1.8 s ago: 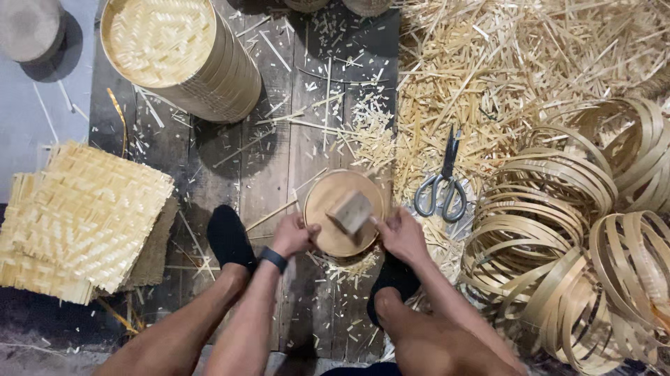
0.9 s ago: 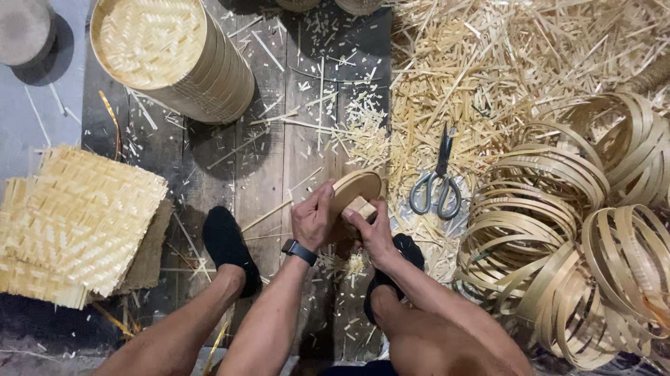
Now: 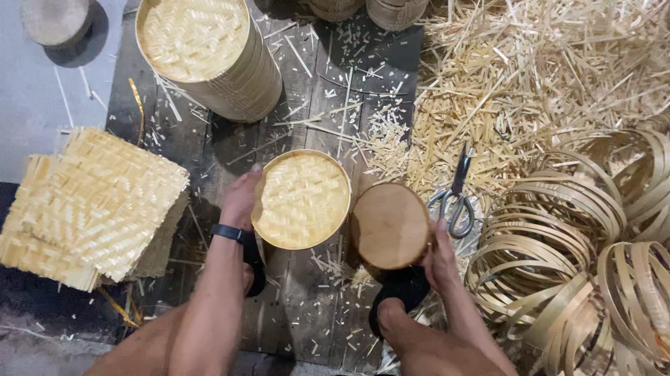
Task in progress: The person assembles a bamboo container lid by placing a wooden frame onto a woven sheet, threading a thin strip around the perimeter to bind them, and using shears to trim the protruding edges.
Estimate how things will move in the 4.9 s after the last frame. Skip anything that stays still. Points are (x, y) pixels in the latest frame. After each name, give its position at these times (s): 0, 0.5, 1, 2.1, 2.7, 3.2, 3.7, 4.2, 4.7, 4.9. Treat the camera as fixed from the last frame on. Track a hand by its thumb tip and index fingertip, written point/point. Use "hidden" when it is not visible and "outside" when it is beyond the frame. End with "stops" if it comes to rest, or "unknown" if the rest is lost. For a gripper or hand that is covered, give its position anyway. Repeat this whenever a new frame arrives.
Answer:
round wooden mold with block handle: (390, 226) (385, 247) (350, 230) (350, 230) (350, 230) (350, 230) hidden hidden hidden hidden
round woven bamboo lid: (301, 200) (348, 207) (359, 184) (180, 11) (213, 28) stops
woven bamboo sheet: (109, 202) (109, 202) (109, 202) (109, 202) (105, 185) (325, 198) (366, 211) (366, 211) (372, 209) (375, 210)
left hand: (258, 168)/(265, 175) (325, 164)/(324, 164) (365, 237)/(370, 219) (208, 76)/(210, 50) (149, 194)/(139, 193) (333, 237)/(348, 219) (328, 208)/(316, 202) (329, 210)/(319, 206) (363, 249)/(361, 257) (360, 250)/(361, 249)
right hand: (428, 225)/(413, 219) (397, 224)/(385, 227) (401, 238)/(402, 239) (401, 233)/(402, 234) (400, 231)/(401, 232) (417, 223)/(405, 221) (399, 221)/(403, 216) (402, 218)/(408, 217) (403, 217)/(409, 215) (404, 215)/(417, 210)

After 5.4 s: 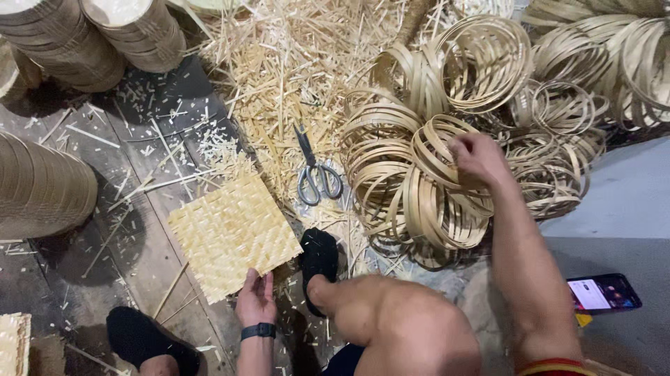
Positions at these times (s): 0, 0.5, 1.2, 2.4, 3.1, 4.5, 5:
thin bamboo hoop: (448, 151) (527, 92) (300, 291) (207, 251) (199, 232) (232, 243) (234, 241)
left hand: (251, 273)/(252, 272) (320, 251)/(320, 252) (225, 258)/(250, 274) (102, 239)/(128, 243) (120, 251)/(132, 242) (193, 261)/(184, 262) (196, 264)/(187, 265)
right hand: (451, 146)/(452, 145) (485, 125)/(492, 127) (258, 281)/(238, 256) (246, 171)/(238, 192) (247, 204)/(249, 195) (265, 219)/(269, 210) (267, 215)/(271, 209)

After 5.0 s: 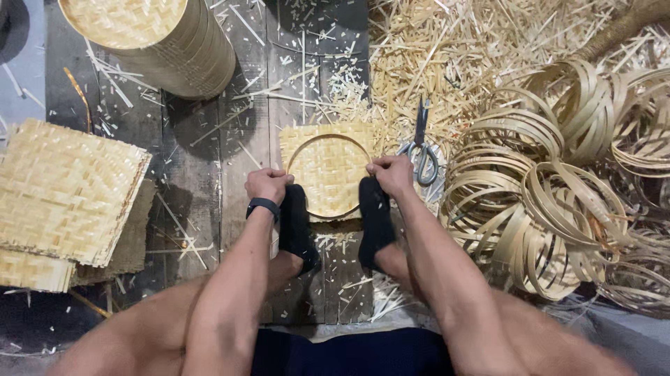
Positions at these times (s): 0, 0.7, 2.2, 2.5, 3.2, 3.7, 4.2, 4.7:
woven bamboo sheet: (328, 172) (344, 161) (331, 168) (330, 170) (329, 172) (331, 169) (337, 166) (331, 161)
left hand: (290, 178)/(281, 175) (329, 128)/(328, 123) (325, 132)/(319, 137) (325, 132)/(319, 134) (290, 162)/(287, 170) (302, 158)/(290, 149) (324, 204)/(329, 198) (352, 176)/(331, 142)
right hand: (370, 167)/(375, 163) (313, 208)/(317, 171) (350, 121)/(353, 133) (347, 124)/(348, 144) (295, 134)/(309, 138) (385, 116)/(395, 105) (408, 169)/(422, 163) (402, 164)/(406, 172)

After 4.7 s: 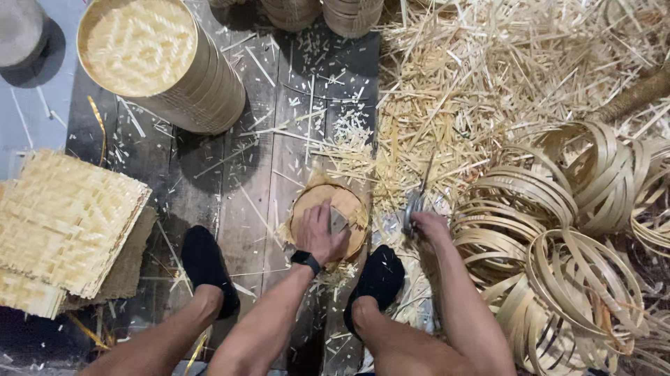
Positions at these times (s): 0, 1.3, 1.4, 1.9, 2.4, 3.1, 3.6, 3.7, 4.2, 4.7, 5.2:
large metal shears: (418, 201) (384, 204) (389, 206) (387, 207) (383, 208) (381, 204) (370, 205) stops
left hand: (349, 231)/(330, 195) (354, 223)/(347, 200) (349, 228)/(348, 205) (342, 239)/(351, 215) (345, 226)/(321, 183) (336, 229)/(336, 196) (334, 236)/(338, 202) (335, 236)/(341, 203) (337, 222)/(330, 192) (338, 233)/(339, 199) (330, 234)/(344, 204)
right hand: (406, 215)/(410, 223) (403, 213)/(414, 211) (408, 216)/(418, 212) (402, 215)/(416, 209) (396, 222)/(397, 218) (395, 214)/(406, 207) (377, 216)/(398, 205) (379, 215)/(397, 207) (385, 217)/(401, 207) (389, 217)/(402, 208) (380, 213)/(396, 205)

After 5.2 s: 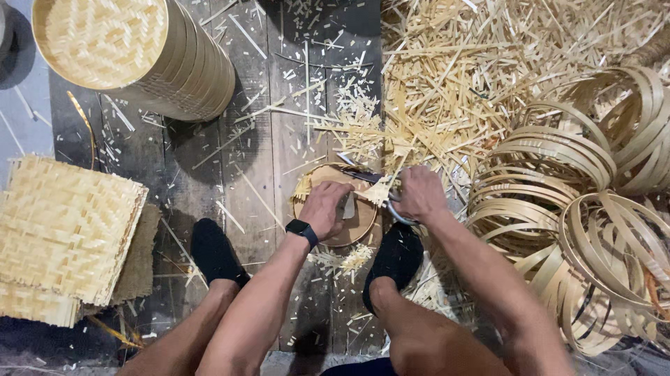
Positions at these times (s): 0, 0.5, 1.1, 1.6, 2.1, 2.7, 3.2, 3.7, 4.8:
round wooden mold with block handle: (336, 206) (335, 207) (338, 205) (337, 204) (336, 206) (342, 208) (345, 208) (345, 209) (349, 214)
thin bamboo hoop: (336, 207) (335, 208) (338, 206) (337, 205) (336, 207) (342, 209) (345, 209) (345, 210) (349, 215)
large metal shears: (381, 182) (384, 184) (390, 185) (391, 185) (388, 186) (386, 184) (464, 184) (485, 114) (430, 160)
left hand: (338, 221)/(350, 188) (342, 212)/(358, 201) (351, 229)/(346, 182) (351, 213)/(334, 180) (354, 216)/(351, 191) (351, 226)/(358, 199) (349, 229)/(362, 201) (352, 227)/(364, 199) (352, 191)/(336, 169)
right hand: (391, 193)/(409, 183) (402, 197)/(415, 179) (415, 197)/(423, 185) (413, 192)/(421, 187) (418, 197)/(423, 188) (410, 197)/(419, 189) (463, 197)/(480, 199) (486, 120)/(508, 131) (434, 186)/(441, 176)

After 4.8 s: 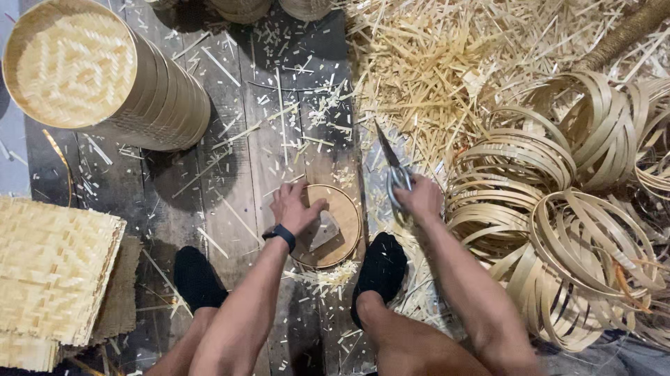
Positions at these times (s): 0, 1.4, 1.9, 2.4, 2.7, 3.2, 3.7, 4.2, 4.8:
round wooden mold with block handle: (321, 226) (312, 225) (304, 216) (308, 220) (310, 218) (328, 218) (317, 215) (308, 223) (298, 232)
woven bamboo sheet: hidden hidden hidden hidden hidden (241, 208) (260, 212) (288, 209) (283, 176)
thin bamboo hoop: (321, 227) (314, 224) (307, 214) (306, 214) (309, 212) (241, 208) (260, 212) (288, 209) (283, 176)
large metal shears: (395, 167) (382, 175) stops
left hand: (323, 203)/(306, 183) (280, 216)/(274, 219) (289, 236)/(294, 236) (283, 214)/(289, 197) (281, 205)/(283, 193) (175, 187)/(198, 198) (208, 180)/(223, 187) (260, 166)/(260, 166) (255, 226)/(275, 210)
right hand: (402, 191)/(408, 181) (347, 217)/(350, 217) (339, 228)/(342, 236) (304, 230)/(329, 203) (306, 226)/(325, 206) (348, 223)/(349, 203) (357, 239)/(353, 218) (342, 230)/(339, 221) (351, 233)/(351, 227)

